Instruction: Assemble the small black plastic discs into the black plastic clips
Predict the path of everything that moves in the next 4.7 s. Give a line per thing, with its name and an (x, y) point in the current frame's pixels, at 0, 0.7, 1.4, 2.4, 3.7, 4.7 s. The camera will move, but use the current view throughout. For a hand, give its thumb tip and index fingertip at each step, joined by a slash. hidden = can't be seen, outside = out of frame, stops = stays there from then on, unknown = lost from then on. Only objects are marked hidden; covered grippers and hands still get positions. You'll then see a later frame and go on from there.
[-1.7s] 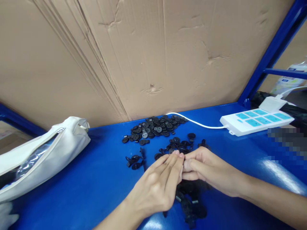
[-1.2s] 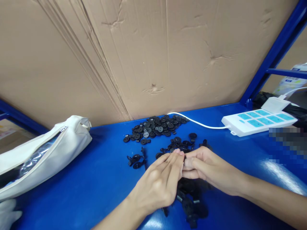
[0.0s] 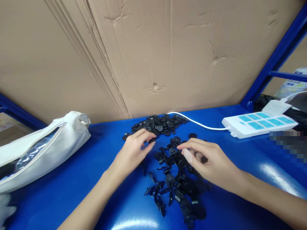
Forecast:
black plastic disc: (152, 140) (183, 168) hidden hidden hidden hidden
black plastic clip: hidden (189, 159) (190, 151) (186, 158) (181, 163) (181, 163)
left hand: (153, 143)/(157, 141) (182, 175)/(185, 164) (145, 142)/(147, 137) (176, 167)/(187, 159) (170, 156)/(172, 146) (143, 139)/(144, 133)
right hand: (183, 152)/(177, 152) (183, 173)/(177, 171) (194, 161)/(192, 162) (183, 170)/(176, 177) (179, 149)/(180, 138) (180, 151)/(191, 163)

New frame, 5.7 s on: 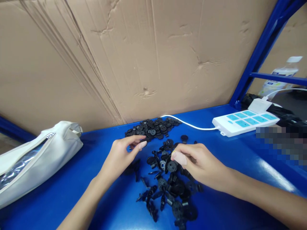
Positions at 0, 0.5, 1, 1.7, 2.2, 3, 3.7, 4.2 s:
black plastic clip: hidden (166, 152) (171, 157) (176, 162) (174, 167) hidden hidden hidden
black plastic disc: hidden (132, 144) (132, 144) (132, 144) (132, 144) (127, 146) (144, 157) (168, 173)
left hand: (146, 144)/(146, 141) (166, 168)/(166, 160) (169, 174)/(172, 163) (172, 175)/(176, 162) (165, 172)/(173, 162) (130, 147)/(130, 146) (169, 173)/(171, 168) (171, 177)/(174, 167)
right hand: (172, 154)/(178, 166) (167, 159)/(164, 158) (169, 170)/(168, 161) (177, 170)/(171, 169) (173, 175)/(172, 177) (174, 155)/(169, 152) (168, 171)/(161, 173) (176, 177)/(163, 183)

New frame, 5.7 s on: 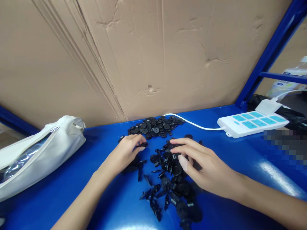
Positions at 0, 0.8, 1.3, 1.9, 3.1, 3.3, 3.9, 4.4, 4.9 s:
black plastic disc: (143, 144) (174, 171) (174, 171) (176, 173) (171, 165) (172, 164) (174, 163) stops
left hand: (144, 146)/(146, 144) (175, 173)/(181, 170) (174, 174)/(180, 168) (178, 178)/(180, 164) (168, 176)/(173, 168) (171, 178)/(175, 172) (175, 178)/(177, 170) (174, 177)/(179, 169) (173, 172)/(178, 169)
right hand: (181, 157)/(170, 154) (174, 175)/(159, 165) (174, 172)/(160, 168) (181, 178)/(164, 164) (168, 170)/(160, 156) (170, 171)/(161, 157) (173, 170)/(163, 155) (172, 167)/(163, 153) (172, 164)/(163, 154)

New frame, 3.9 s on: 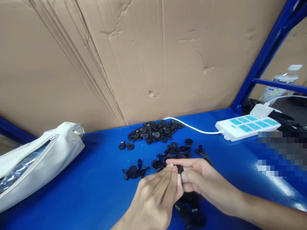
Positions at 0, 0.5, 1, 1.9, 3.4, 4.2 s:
left hand: (181, 183)/(182, 175) (180, 182)/(183, 174) (178, 178)/(183, 174) (175, 174)/(179, 168) (174, 175)/(182, 171) (176, 181)/(181, 170)
right hand: (178, 175)/(166, 160) (176, 172)/(166, 158) (176, 170)/(166, 159) (178, 167)/(164, 161) (177, 173)/(173, 199) (177, 171)/(168, 185)

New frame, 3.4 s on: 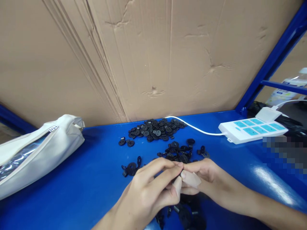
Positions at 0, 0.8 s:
left hand: (176, 175)/(185, 172) (177, 182)/(184, 170)
right hand: (180, 173)/(174, 201) (179, 171)/(169, 186)

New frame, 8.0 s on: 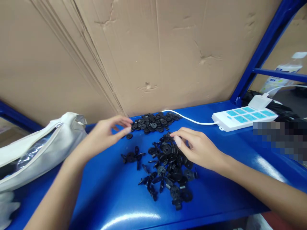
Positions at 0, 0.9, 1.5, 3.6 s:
black plastic disc: (129, 136) (143, 143) (166, 162) hidden
black plastic clip: hidden (170, 140) (170, 160) hidden
right hand: (177, 139)/(170, 139) (173, 140)/(167, 140) (169, 165)/(158, 163) unknown

